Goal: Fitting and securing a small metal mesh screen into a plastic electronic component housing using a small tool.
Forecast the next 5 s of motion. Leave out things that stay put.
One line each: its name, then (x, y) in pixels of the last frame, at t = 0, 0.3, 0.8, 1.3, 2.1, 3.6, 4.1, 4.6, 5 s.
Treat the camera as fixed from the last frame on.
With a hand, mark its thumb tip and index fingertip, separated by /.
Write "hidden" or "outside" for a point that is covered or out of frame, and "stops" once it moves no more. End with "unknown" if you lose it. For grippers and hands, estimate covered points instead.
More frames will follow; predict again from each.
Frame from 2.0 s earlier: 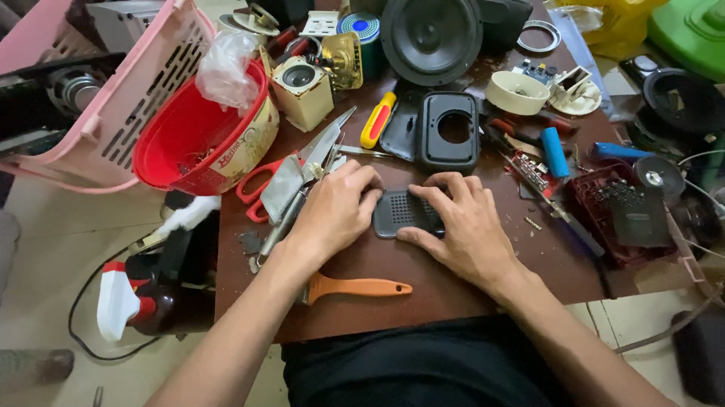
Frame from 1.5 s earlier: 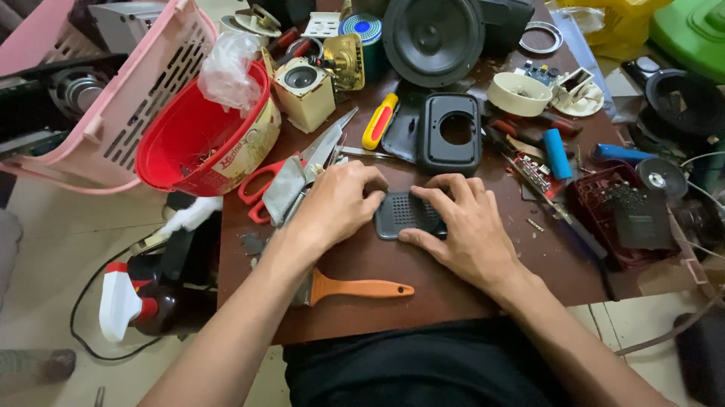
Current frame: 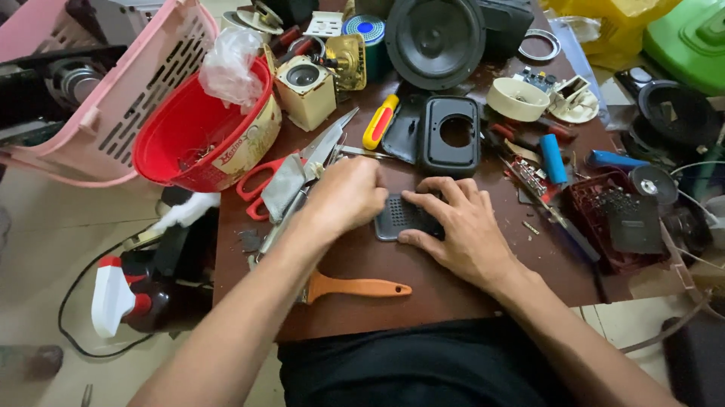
left hand: (381, 197)/(385, 203) (381, 198)/(382, 203) (367, 168)/(369, 168) (365, 205)/(374, 215) (365, 197)/(370, 211) (363, 197)/(377, 206) (364, 226)/(374, 234) (361, 228)/(369, 232) (362, 204)/(368, 210)
right hand: (404, 237)/(405, 197) (402, 237)/(405, 197) (400, 236)/(406, 195) (400, 236)/(406, 194) (401, 234)/(406, 197) (403, 236)/(406, 195) (403, 234)/(405, 193) (399, 233)/(410, 193) (420, 242)/(427, 205)

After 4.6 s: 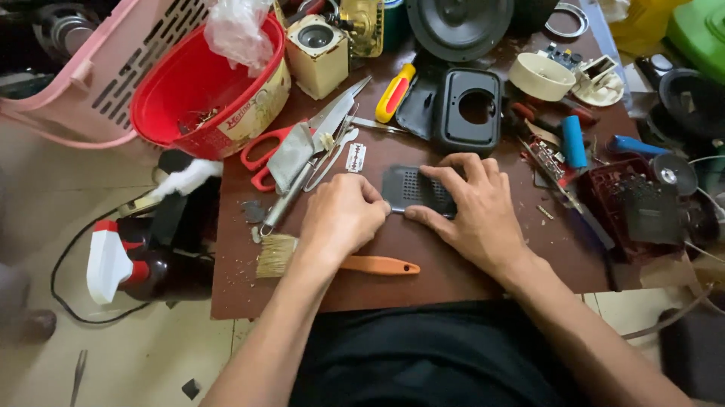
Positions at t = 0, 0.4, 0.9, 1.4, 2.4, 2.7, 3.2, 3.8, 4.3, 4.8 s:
dark perforated grille plate: (416, 190) (429, 189) (430, 186) (420, 179) (418, 176) (417, 175) (415, 176) (413, 177) (408, 172) (404, 171)
left hand: (373, 203)/(380, 208) (375, 179)/(380, 185) (383, 176)/(387, 175) (382, 185)/(387, 182) (390, 189)/(392, 188) (387, 191)/(392, 185) (372, 183)/(378, 181) (371, 177)/(375, 173) (392, 204)/(398, 199) (377, 193)/(383, 187)
right hand: (411, 211)/(424, 170) (433, 222)/(442, 183) (432, 217)/(441, 179) (425, 211)/(433, 174) (424, 207)/(431, 174) (424, 207)/(430, 173) (424, 205)/(429, 171) (424, 216)/(428, 174) (423, 214)/(427, 172) (424, 208)/(424, 178)

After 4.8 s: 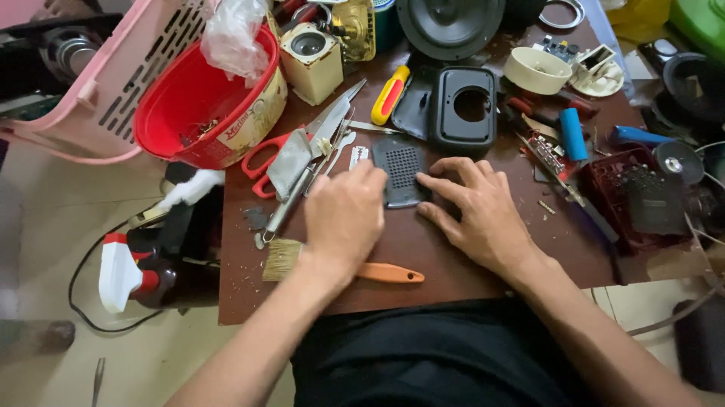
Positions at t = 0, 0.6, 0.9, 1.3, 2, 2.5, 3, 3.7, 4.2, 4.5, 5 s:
dark perforated grille plate: (400, 172) (384, 170) (384, 170) (383, 171) (382, 170) (383, 170) (386, 173) (396, 185) (403, 189) (406, 186) (402, 177)
left hand: (374, 194)/(380, 189) (384, 209)/(386, 206) (368, 202)/(373, 199) (374, 211)/(382, 206) (366, 209)/(375, 204) (377, 214)/(383, 210) (346, 184)/(351, 180) (352, 187)/(351, 180) (376, 185)/(371, 184) (378, 187)/(373, 183) (377, 163)/(374, 151)
right hand: (421, 208)/(420, 178) (403, 210)/(417, 169) (402, 209)/(418, 170) (403, 208)/(417, 168) (402, 209)/(417, 170) (404, 207)/(415, 168) (406, 209)/(417, 168) (430, 215)/(430, 171) (410, 210)/(402, 182) (410, 208)/(406, 181) (409, 203)/(408, 174)

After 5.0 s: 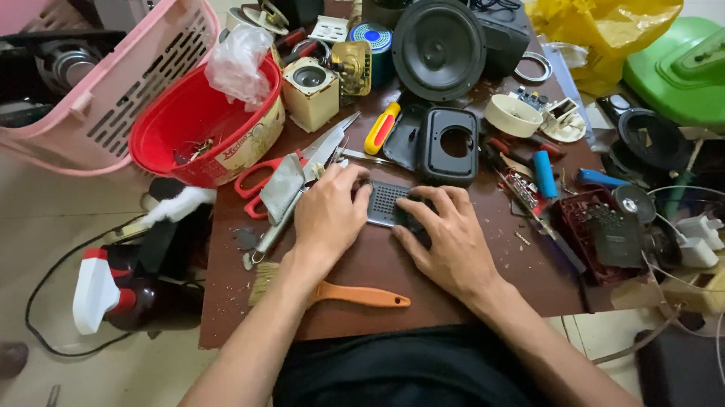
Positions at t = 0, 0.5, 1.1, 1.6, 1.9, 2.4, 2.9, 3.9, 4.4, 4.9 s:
left hand: (368, 190)/(366, 179) (367, 191)/(368, 182) (366, 192)/(370, 186) (366, 199)/(365, 191) (365, 199)/(369, 189) (364, 196)/(366, 188) (368, 200)/(369, 193) (400, 200)/(404, 197) (424, 232)/(415, 228) (433, 229)/(420, 224)
right hand: (398, 230)/(398, 202) (408, 219)/(417, 185) (409, 217)/(415, 198) (411, 216)/(415, 197) (411, 216)/(415, 197) (411, 216)/(415, 199) (407, 217)/(416, 194) (409, 235)/(431, 169) (423, 234)/(433, 169) (428, 230)/(430, 170)

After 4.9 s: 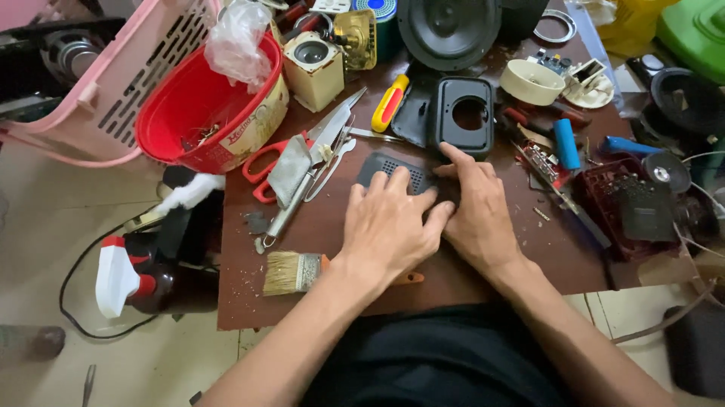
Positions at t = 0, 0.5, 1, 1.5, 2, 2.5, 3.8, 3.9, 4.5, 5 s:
double-edge razor blade: hidden hidden hidden hidden hidden (356, 176) hidden hidden hidden (371, 200)
left hand: (446, 206)/(432, 202) (443, 209)/(427, 208) (446, 195)/(433, 195) (434, 200)/(419, 202) (403, 224)/(395, 212) (364, 208)/(366, 191) (374, 179)/(378, 182) (379, 181)/(382, 188) (371, 186)/(384, 193) (349, 158)/(356, 163)
right hand: (441, 208)/(442, 145) (439, 208)/(441, 144) (437, 200)/(438, 148) (417, 222)/(422, 182) (438, 219)/(433, 203) (405, 199)/(409, 184) (402, 216)/(405, 204) (402, 218)/(406, 203) (404, 218)/(407, 206) (401, 215)/(411, 209)

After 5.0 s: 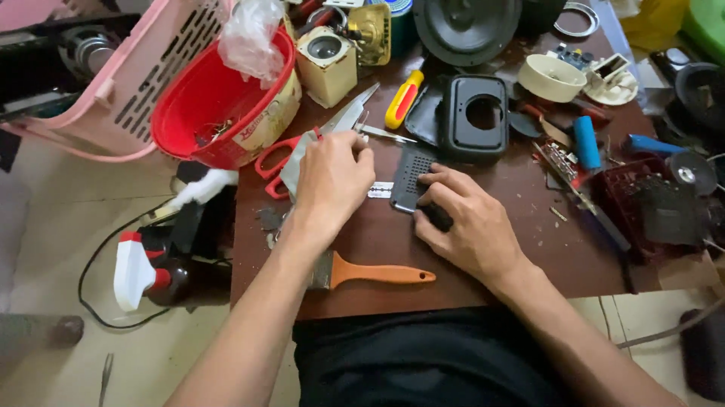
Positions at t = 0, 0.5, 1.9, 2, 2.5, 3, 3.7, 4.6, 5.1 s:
dark perforated grille plate: (412, 179) (419, 180) (430, 176) (430, 176) (426, 182) (424, 181) (425, 183) (416, 184) (417, 183)
metal tweezers: (386, 135) (394, 140) (420, 208) (416, 207) (409, 245) (414, 252) (412, 254) (364, 182) (363, 182)
left hand: (363, 155)/(369, 160) (372, 138)/(376, 133) (434, 213)/(436, 192) (433, 213)/(434, 189) (406, 228)/(422, 216) (411, 231)/(424, 222) (416, 234)/(424, 227) (391, 181)/(391, 189) (390, 178)/(391, 184)
right hand: (415, 214)/(425, 207) (414, 208)/(427, 201) (462, 176)/(451, 174) (455, 179)/(444, 180) (423, 212)/(424, 180) (423, 211)/(424, 181) (423, 213)/(425, 181) (423, 215)/(418, 185) (424, 216)/(417, 186)

